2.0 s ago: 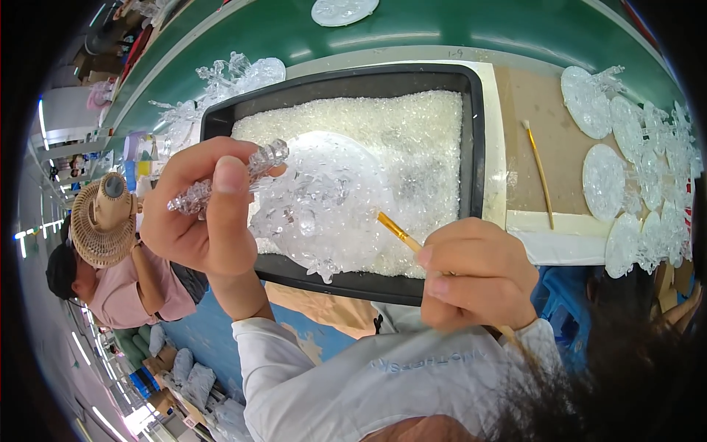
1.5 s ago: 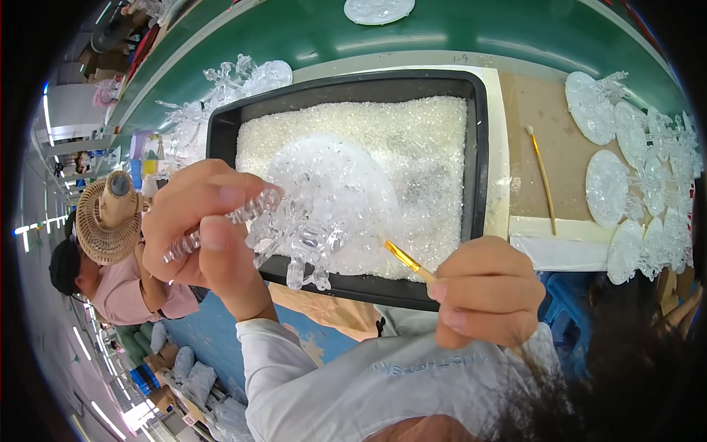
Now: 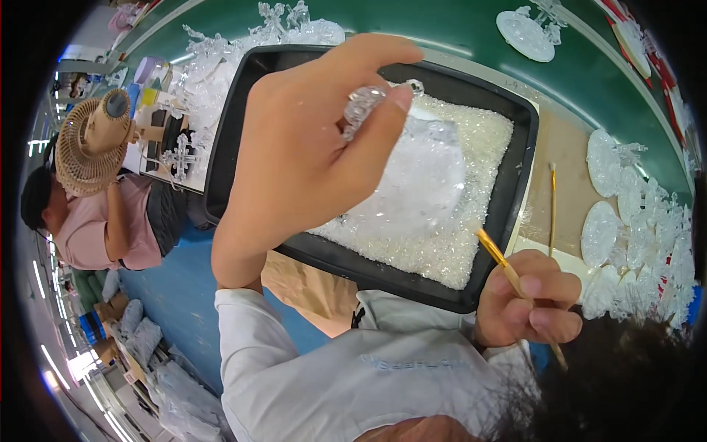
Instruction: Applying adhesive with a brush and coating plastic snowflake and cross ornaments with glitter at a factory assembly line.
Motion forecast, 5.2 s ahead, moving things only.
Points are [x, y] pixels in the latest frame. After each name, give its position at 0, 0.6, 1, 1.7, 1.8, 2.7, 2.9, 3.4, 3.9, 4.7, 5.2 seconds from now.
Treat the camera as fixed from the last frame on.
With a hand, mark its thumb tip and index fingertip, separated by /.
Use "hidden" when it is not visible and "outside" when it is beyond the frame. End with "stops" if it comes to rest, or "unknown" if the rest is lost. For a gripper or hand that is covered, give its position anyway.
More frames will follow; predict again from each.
wooden brush with gold ferrule: [517, 287] [469, 280] [468, 294] [472, 298] [461, 292] [449, 289] [445, 287] [444, 289] [464, 317] [676, 158] hidden
clear plastic cross ornament with round base: [403, 166] [428, 165] [429, 163] [414, 161] [412, 162] [412, 163] [417, 165] [434, 165] [471, 163] [586, 65] [586, 65]
clear plastic cross ornament with round base: [528, 33] [528, 33] [528, 33] [528, 33] [528, 33] [528, 33] [528, 33] [528, 33] [528, 33] [639, 139] hidden
left hand: [389, 91]/[405, 59] [394, 99]/[425, 72] [393, 99]/[423, 81] [370, 68]/[403, 44] [375, 65]/[404, 40] [375, 72]/[404, 52] [378, 77]/[404, 57] [387, 96]/[413, 79] [379, 80]/[406, 65] [490, 14]/outside [417, 173]/[435, 127]
right hand: [508, 317]/[533, 319] [447, 276]/[464, 280] [436, 286]/[461, 288] [442, 292]/[465, 297] [437, 287]/[458, 291] [425, 280]/[439, 280] [422, 273]/[433, 280] [424, 270]/[423, 271] [455, 309]/[453, 307] [663, 128]/[662, 124] unknown

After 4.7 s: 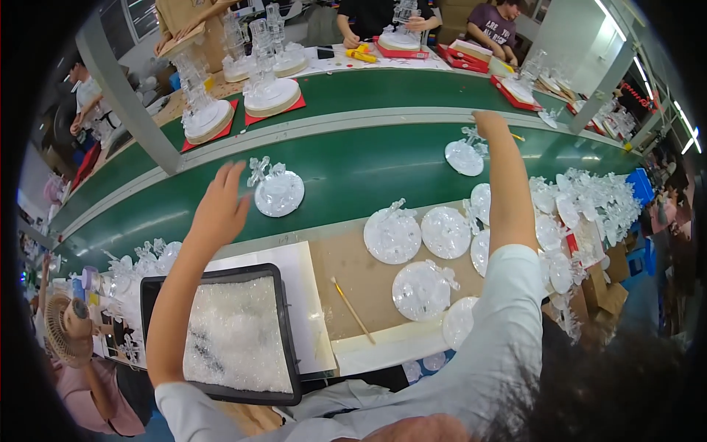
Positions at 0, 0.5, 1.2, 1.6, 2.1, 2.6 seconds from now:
wooden brush with gold ferrule: [509, 133] [434, 58] [235, 296] [245, 295] [246, 319] [261, 307]
clear plastic cross ornament with round base: [466, 155] [398, 79] [266, 303] [271, 305] [254, 310] [251, 304]
left hand: [243, 198]/[241, 169] [245, 327]/[240, 297] [218, 348]/[206, 310] [234, 355]/[222, 317] [242, 357]/[230, 332] [209, 339]/[209, 329]
right hand: [480, 123]/[479, 119] [439, 54]/[443, 53] [248, 296]/[247, 292] [264, 312]/[243, 297] [249, 337]/[223, 320] [234, 310]/[225, 295]

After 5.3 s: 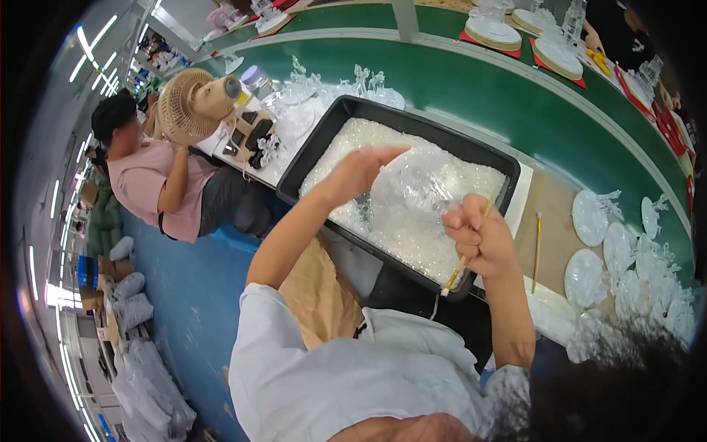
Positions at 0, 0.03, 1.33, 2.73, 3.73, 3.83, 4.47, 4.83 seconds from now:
wooden brush with gold ferrule: [471, 243] [474, 239] [470, 223] [449, 240] [469, 228] [480, 229] [476, 219] [477, 218]
clear plastic cross ornament with round base: [414, 190] [415, 187] [434, 154] [441, 160] [441, 164] [442, 164] [439, 169] [440, 170]
left hand: [376, 150]/[408, 149] [372, 147]/[400, 139] [417, 165]/[423, 137] [405, 174]/[416, 146] [411, 175]/[418, 148] [416, 173]/[421, 147] stops
right hand: [454, 213]/[470, 228] [456, 208]/[465, 214] [461, 234]/[478, 215] [431, 241]/[443, 227] [451, 231]/[464, 222] [457, 223]/[468, 213] [464, 212]/[470, 204] [465, 210]/[471, 202]

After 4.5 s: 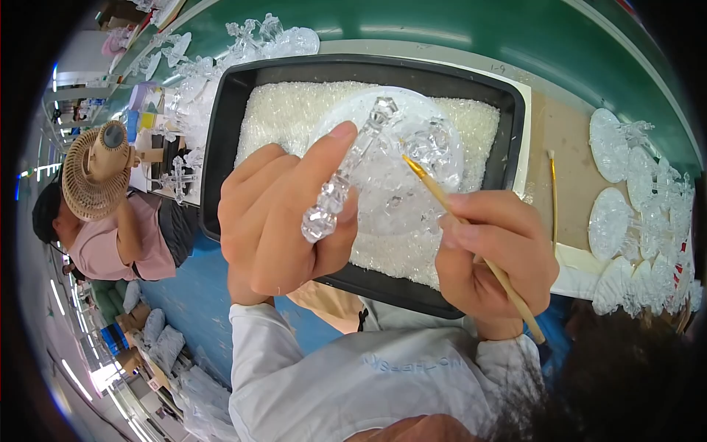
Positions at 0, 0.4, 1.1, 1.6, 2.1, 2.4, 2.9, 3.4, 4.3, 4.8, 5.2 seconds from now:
wooden brush with gold ferrule: [472, 241] [472, 242] [482, 246] [484, 254] [492, 259] [490, 266] [488, 265] [467, 271] [497, 270] [496, 280] [503, 276]
left hand: [337, 175]/[333, 135] [338, 170]/[332, 133] [337, 172]/[327, 136] [331, 169]/[323, 134] [330, 172]/[309, 137] [334, 175]/[316, 139] [334, 178]/[315, 146] [331, 176]/[320, 142] [323, 186]/[300, 148] [299, 181]/[275, 161] [299, 178]/[276, 162]
right hand: [448, 219]/[457, 222] [450, 219]/[458, 221] [467, 223]/[475, 223] [470, 244]/[480, 246] [474, 270]/[482, 261] [474, 262]/[474, 263] [459, 264]/[466, 268] [453, 265]/[458, 267] [483, 269]/[484, 270] [484, 281]/[486, 278] [483, 271]/[489, 272]

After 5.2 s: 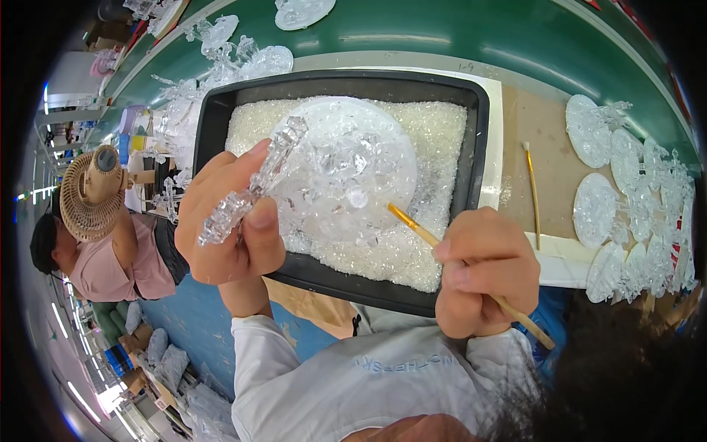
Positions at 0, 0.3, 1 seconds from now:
wooden brush with gold ferrule: [468, 270] [478, 261] [482, 258]
left hand: [265, 192]/[249, 179] [258, 196]/[244, 181] [247, 198]/[242, 173]
right hand: [449, 266]/[453, 267] [463, 265]/[471, 265] [458, 251]/[464, 252]

